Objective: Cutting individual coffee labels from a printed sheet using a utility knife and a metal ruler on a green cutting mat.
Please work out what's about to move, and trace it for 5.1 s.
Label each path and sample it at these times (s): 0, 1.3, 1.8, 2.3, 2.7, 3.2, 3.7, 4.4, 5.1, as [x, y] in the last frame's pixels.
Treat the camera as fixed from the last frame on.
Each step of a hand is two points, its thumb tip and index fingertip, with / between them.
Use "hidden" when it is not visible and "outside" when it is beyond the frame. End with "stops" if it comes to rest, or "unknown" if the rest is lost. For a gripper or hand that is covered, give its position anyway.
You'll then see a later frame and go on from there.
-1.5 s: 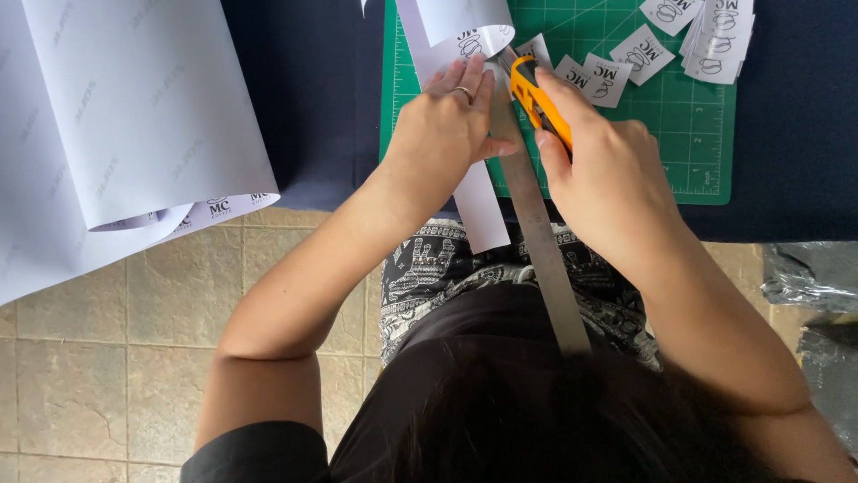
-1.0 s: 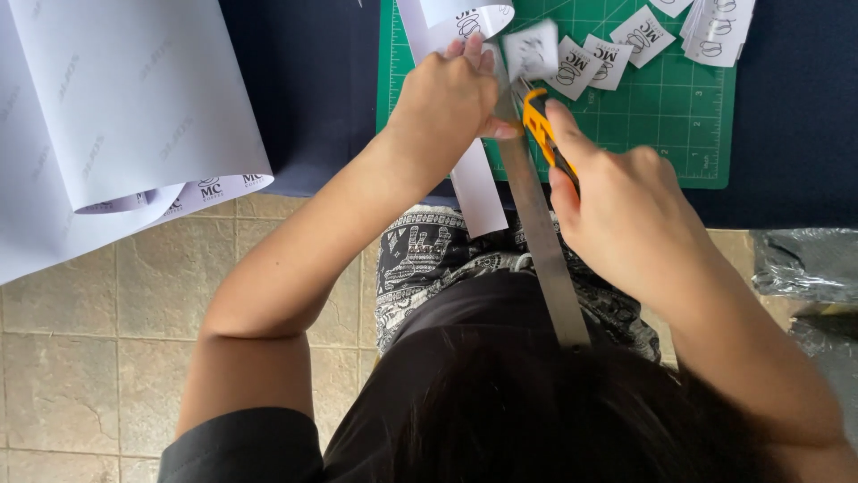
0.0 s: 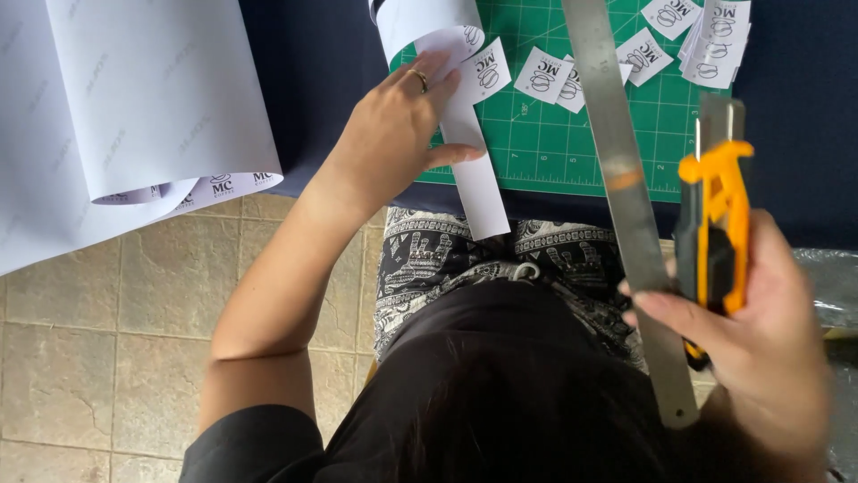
orange utility knife: [715, 228] [799, 227] outside outside outside [743, 235] [742, 267] [729, 215] [659, 195]
metal ruler: [625, 188] [666, 218] [810, 197] [817, 196] [758, 191] [625, 226] [610, 253] [623, 210] [582, 207]
curled, partly cut label sheet: [436, 43] [437, 22] outside outside [503, 9] [486, 23] [491, 35] [487, 26] [499, 28]
small square MC label: [542, 75] [542, 75] [582, 69] hidden hidden hidden hidden hidden hidden
small square MC label: [571, 87] hidden [594, 77] hidden hidden hidden hidden hidden hidden
small square MC label: [487, 71] hidden hidden hidden hidden hidden hidden [541, 34] [529, 22]
stack of cut MC labels: [716, 44] [716, 44] [716, 44] [740, 41] stops
left hand: [477, 158]/[452, 71] [493, 116]/[419, 18] [639, 179]/[590, 62] [751, 72]/outside [586, 176]/[589, 92] [521, 136]/[493, 46] [518, 147]/[479, 2] [520, 141]/[480, 52] [538, 129]/outside
right hand: [647, 302]/[685, 236] [719, 301]/[764, 232] [840, 286]/[798, 283] [842, 291]/[832, 287] [792, 290]/[846, 241] [682, 301]/[723, 249] [688, 338]/[719, 275] [673, 275]/[713, 235] [610, 255]/[645, 213]

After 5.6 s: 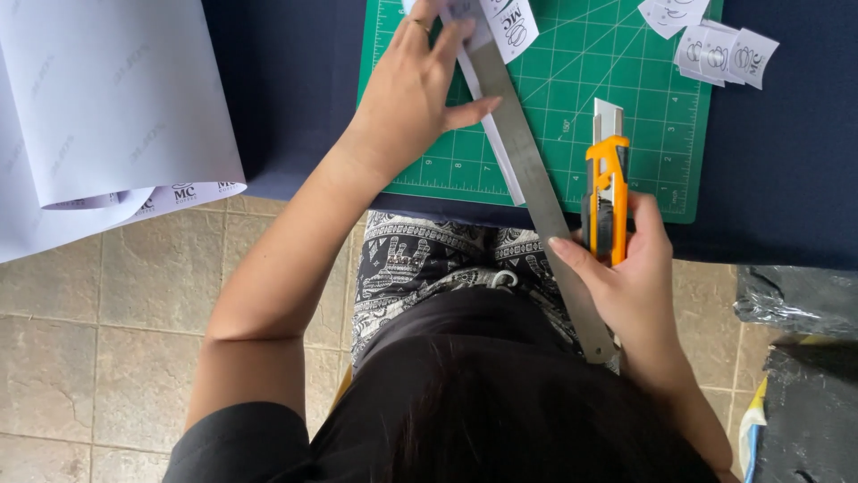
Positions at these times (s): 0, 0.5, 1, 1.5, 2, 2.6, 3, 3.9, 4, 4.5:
orange utility knife: [607, 190] [614, 196] [613, 193] [557, 76] [536, 63] [537, 71] [565, 110] outside outside [566, 238]
metal ruler: [536, 185] [531, 176] [529, 166] [531, 163] [533, 166] [536, 169] [537, 173] [538, 177] [539, 176] [516, 117]
curled, partly cut label sheet: [463, 20] [460, 14] outside outside outside [462, 8] [462, 7] outside outside outside
small square MC label: [512, 27] [521, 18] [521, 18] [521, 18] [521, 18] [521, 18] [532, 26] outside outside outside
left hand: [496, 100]/[467, 30] [519, 149]/[487, 20] [513, 147]/[480, 22] [521, 145]/[485, 18] [521, 147]/[483, 17] [519, 155]/[484, 16] [521, 154]/[484, 14] [523, 106]/outside [521, 69]/outside outside
right hand: [554, 243]/[599, 211] [563, 245]/[599, 216] [567, 241]/[598, 214] [560, 114]/[559, 38] [539, 96]/[529, 18] [544, 111]/[530, 30] [575, 146]/[556, 70] outside [625, 57]/[718, 20] [552, 282]/[577, 242]

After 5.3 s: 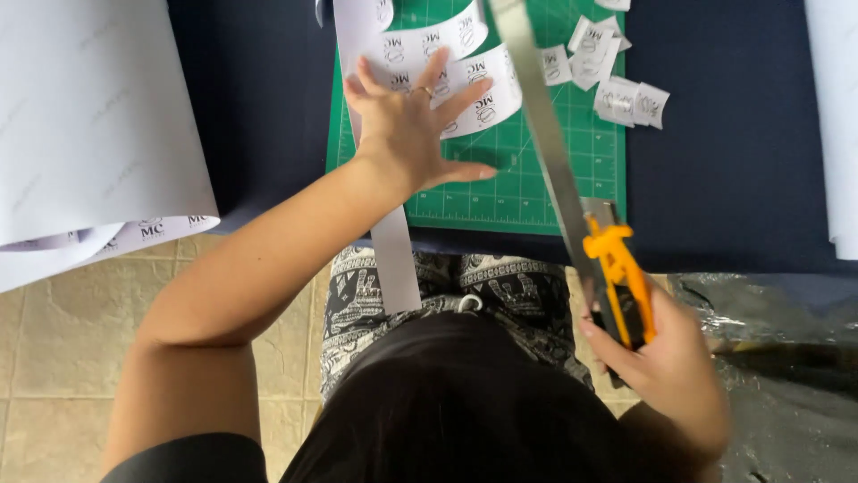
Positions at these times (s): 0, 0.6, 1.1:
orange utility knife: [618, 282] [576, 263] [554, 249]
metal ruler: [552, 154] [550, 150] [532, 144]
curled, partly cut label sheet: [429, 67] [446, 75] [445, 76]
left hand: [497, 175]/[487, 76] [503, 163]/[509, 92] [492, 130]/[487, 72]
right hand: [587, 325]/[599, 301] [555, 302]/[573, 293] [541, 288]/[563, 288]

